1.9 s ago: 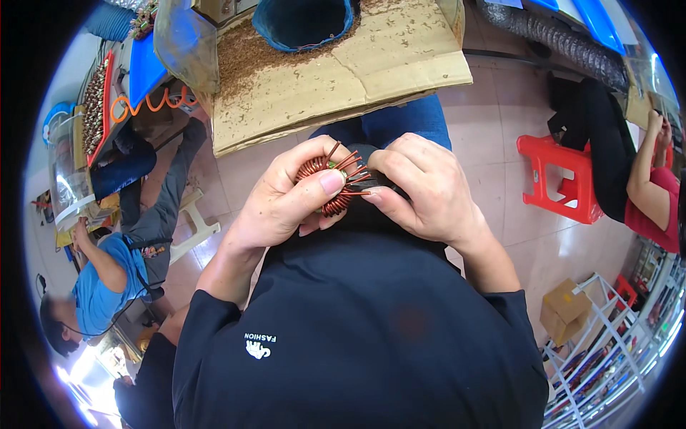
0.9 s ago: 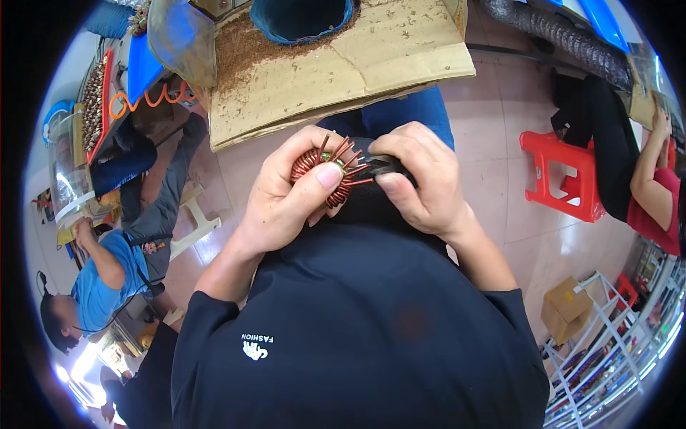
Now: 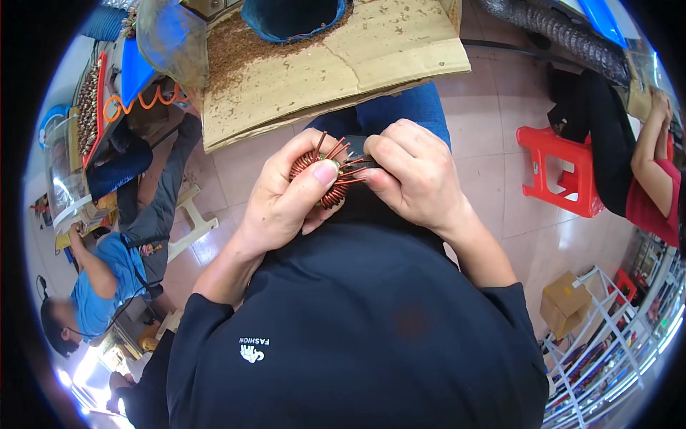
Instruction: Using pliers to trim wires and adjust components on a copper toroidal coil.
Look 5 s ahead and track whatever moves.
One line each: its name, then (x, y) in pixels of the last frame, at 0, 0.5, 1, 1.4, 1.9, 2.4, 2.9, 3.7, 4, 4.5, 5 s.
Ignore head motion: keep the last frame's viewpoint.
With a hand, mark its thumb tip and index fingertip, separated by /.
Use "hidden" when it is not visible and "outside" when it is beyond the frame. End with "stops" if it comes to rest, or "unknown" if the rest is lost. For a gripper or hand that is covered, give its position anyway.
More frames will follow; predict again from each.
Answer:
copper-wound toroidal coil: (318, 179) (324, 175) (325, 196) (329, 211) (326, 179) (320, 161) (323, 125) (308, 34) (305, 16) (302, 10) (299, 5)
blue-handled pliers: (370, 163) (392, 143) (375, 168) (369, 182) (376, 142) (407, 126) (376, 137) (351, 37) (346, 16) (346, 8) (337, 5)
left hand: (332, 160)/(342, 164) (345, 190)/(348, 155) (341, 186)/(353, 183) (348, 205)/(352, 207) (349, 200)/(354, 165) (339, 180)/(344, 139) (315, 132)/(334, 95) (280, 19)/(324, 16) (271, 0)/(317, 6) outside outside
right hand: (353, 175)/(375, 157) (384, 152)/(384, 137) (365, 179)/(369, 153) (366, 196)/(374, 170) (366, 158)/(369, 136) (391, 139)/(380, 120) (321, 158)/(333, 90) (290, 67)/(317, 3) (285, 48)/outside (283, 39)/outside (283, 28)/outside

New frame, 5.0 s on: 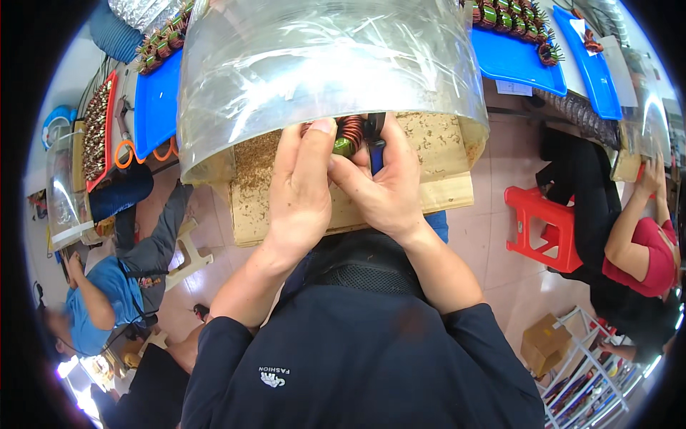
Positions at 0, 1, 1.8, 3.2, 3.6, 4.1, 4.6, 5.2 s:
copper-wound toroidal coil: (341, 135) (337, 129) (351, 200) (366, 140) (372, 135) (327, 155) (331, 147) (331, 138)
blue-handled pliers: (376, 143) (374, 138) (399, 210) (413, 145) (415, 139) (371, 163) (375, 156) (373, 149)
left hand: (320, 119)/(344, 112) (322, 118)/(343, 107) (356, 208)/(355, 150) (386, 156)/(376, 118) (386, 162)/(375, 125) (345, 162)/(342, 125) (350, 153)/(346, 123) (347, 141)/(345, 111)
right hand: (326, 163)/(343, 124) (326, 155)/(342, 118) (347, 223)/(357, 170) (365, 160)/(384, 108) (377, 159)/(395, 108) (330, 174)/(340, 125) (331, 166)/(348, 118) (331, 163)/(352, 112)

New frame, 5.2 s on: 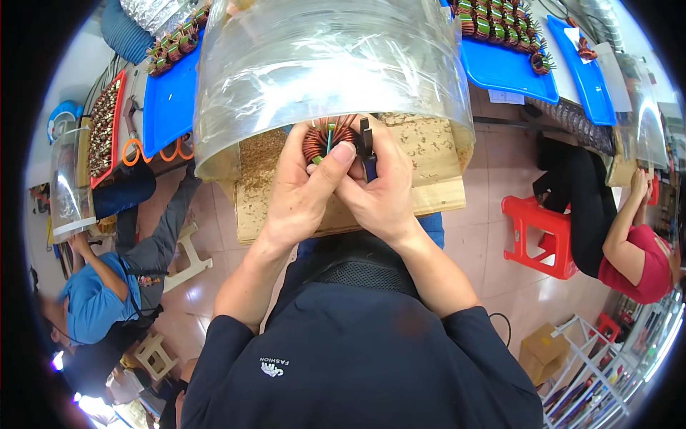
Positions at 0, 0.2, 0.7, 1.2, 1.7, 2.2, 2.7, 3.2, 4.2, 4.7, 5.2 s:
copper-wound toroidal coil: (329, 143) (328, 143) (324, 134) (323, 127) (324, 125) (327, 136) (333, 184) (333, 167) (322, 255) (322, 247) (342, 173)
blue-handled pliers: (368, 153) (366, 151) (362, 141) (360, 137) (359, 133) (364, 144) (375, 198) (373, 175) (373, 224) (365, 212) (382, 187)
left hand: (344, 145)/(343, 119) (344, 144)/(342, 119) (342, 131)/(342, 115) (340, 125)/(341, 107) (340, 122)/(342, 108) (342, 135)/(340, 120) (353, 194)/(343, 149) (350, 173)/(350, 146) (341, 285)/(353, 249) (346, 274)/(351, 242) (352, 184)/(359, 155)
right hand: (329, 167)/(349, 119) (327, 165)/(348, 115) (323, 157)/(348, 107) (321, 150)/(343, 110) (323, 141)/(340, 109) (323, 158)/(340, 113) (342, 196)/(345, 157) (333, 186)/(347, 139) (367, 232)/(360, 205) (362, 227)/(360, 206) (344, 200)/(358, 149)

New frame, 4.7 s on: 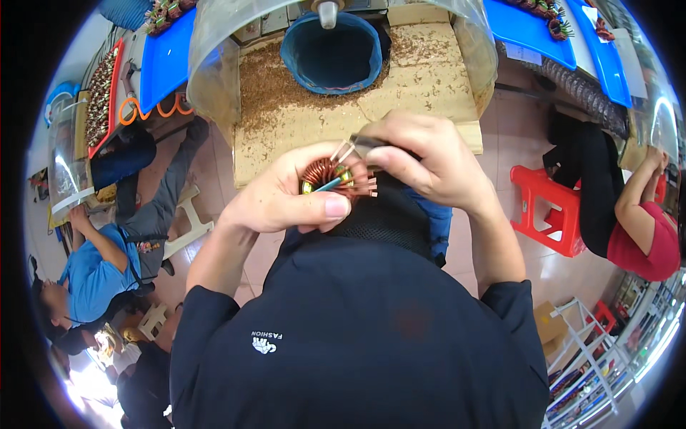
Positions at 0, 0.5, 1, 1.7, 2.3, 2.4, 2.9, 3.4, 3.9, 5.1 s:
copper-wound toroidal coil: (328, 182) (354, 102) (338, 75) (335, 58) (336, 55) (338, 54) (338, 71) (340, 92) (344, 87) (340, 60)
blue-handled pliers: (377, 146) (398, 119) (382, 92) (379, 74) (375, 70) (376, 69) (380, 86) (377, 102) (381, 99) (377, 72)
left hand: (355, 210)/(360, 181) (365, 111)/(373, 86) (349, 77)/(355, 58) (347, 52)/(355, 43) (340, 47)/(353, 34) (340, 49)/(353, 35) (344, 67)/(353, 52) (329, 81)/(357, 74) (329, 69)/(361, 71) (326, 43)/(354, 46)
right hand: (374, 161)/(372, 140) (355, 133)/(373, 76) (339, 104)/(360, 50) (334, 88)/(359, 44) (334, 82)/(358, 40) (335, 81)/(359, 38) (335, 101)/(356, 51) (328, 123)/(360, 66) (332, 118)/(363, 64) (331, 84)/(356, 43)

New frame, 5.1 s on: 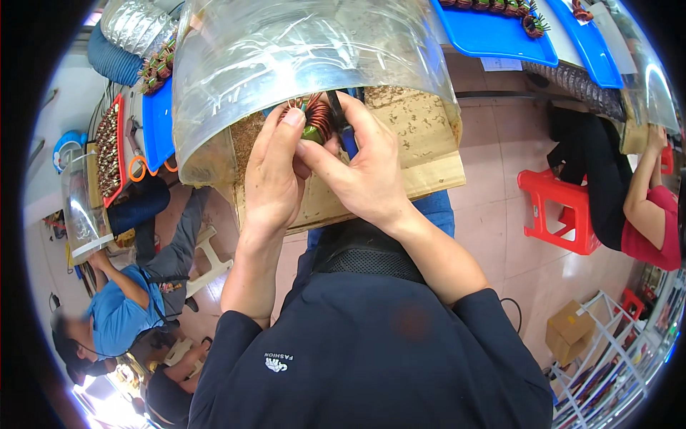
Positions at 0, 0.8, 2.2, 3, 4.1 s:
copper-wound toroidal coil: (308, 121) (308, 131) (312, 214) (316, 249) (330, 237)
blue-handled pliers: (343, 127) (345, 136) (394, 175) (372, 213) (373, 205)
left hand: (290, 110)/(319, 103) (296, 124)/(319, 111) (324, 226)/(327, 187) (337, 259)/(340, 242) (337, 238)/(346, 221)
right hand: (303, 146)/(319, 101) (307, 160)/(322, 110) (386, 182)/(369, 177) (358, 226)/(371, 196) (366, 221)/(387, 198)

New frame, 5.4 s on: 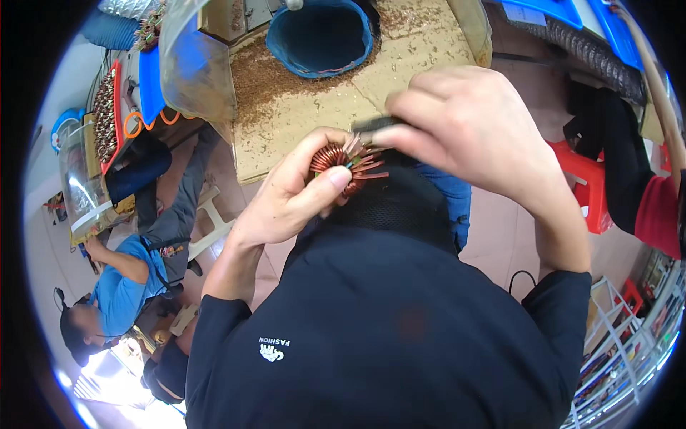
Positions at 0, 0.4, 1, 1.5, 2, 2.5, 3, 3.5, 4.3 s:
copper-wound toroidal coil: (337, 171) (332, 102) (321, 64) (318, 47) (315, 41) (315, 42) (324, 84) (318, 72) (313, 56)
blue-handled pliers: (384, 124) (383, 121) (367, 71) (367, 49) (360, 44) (361, 44) (378, 89) (371, 74) (364, 56)
left hand: (343, 169)/(357, 150) (318, 94)/(349, 80) (310, 54)/(343, 40) (311, 31)/(334, 23) (304, 28)/(335, 22) (307, 32)/(334, 22) (332, 87)/(338, 57) (341, 76)/(336, 49) (338, 52)/(329, 31)
right hand: (396, 131)/(407, 103) (327, 139)/(353, 71) (316, 98)/(338, 35) (315, 76)/(331, 29) (310, 64)/(330, 18) (313, 67)/(331, 22) (334, 109)/(334, 50) (331, 95)/(332, 37) (330, 80)/(331, 25)

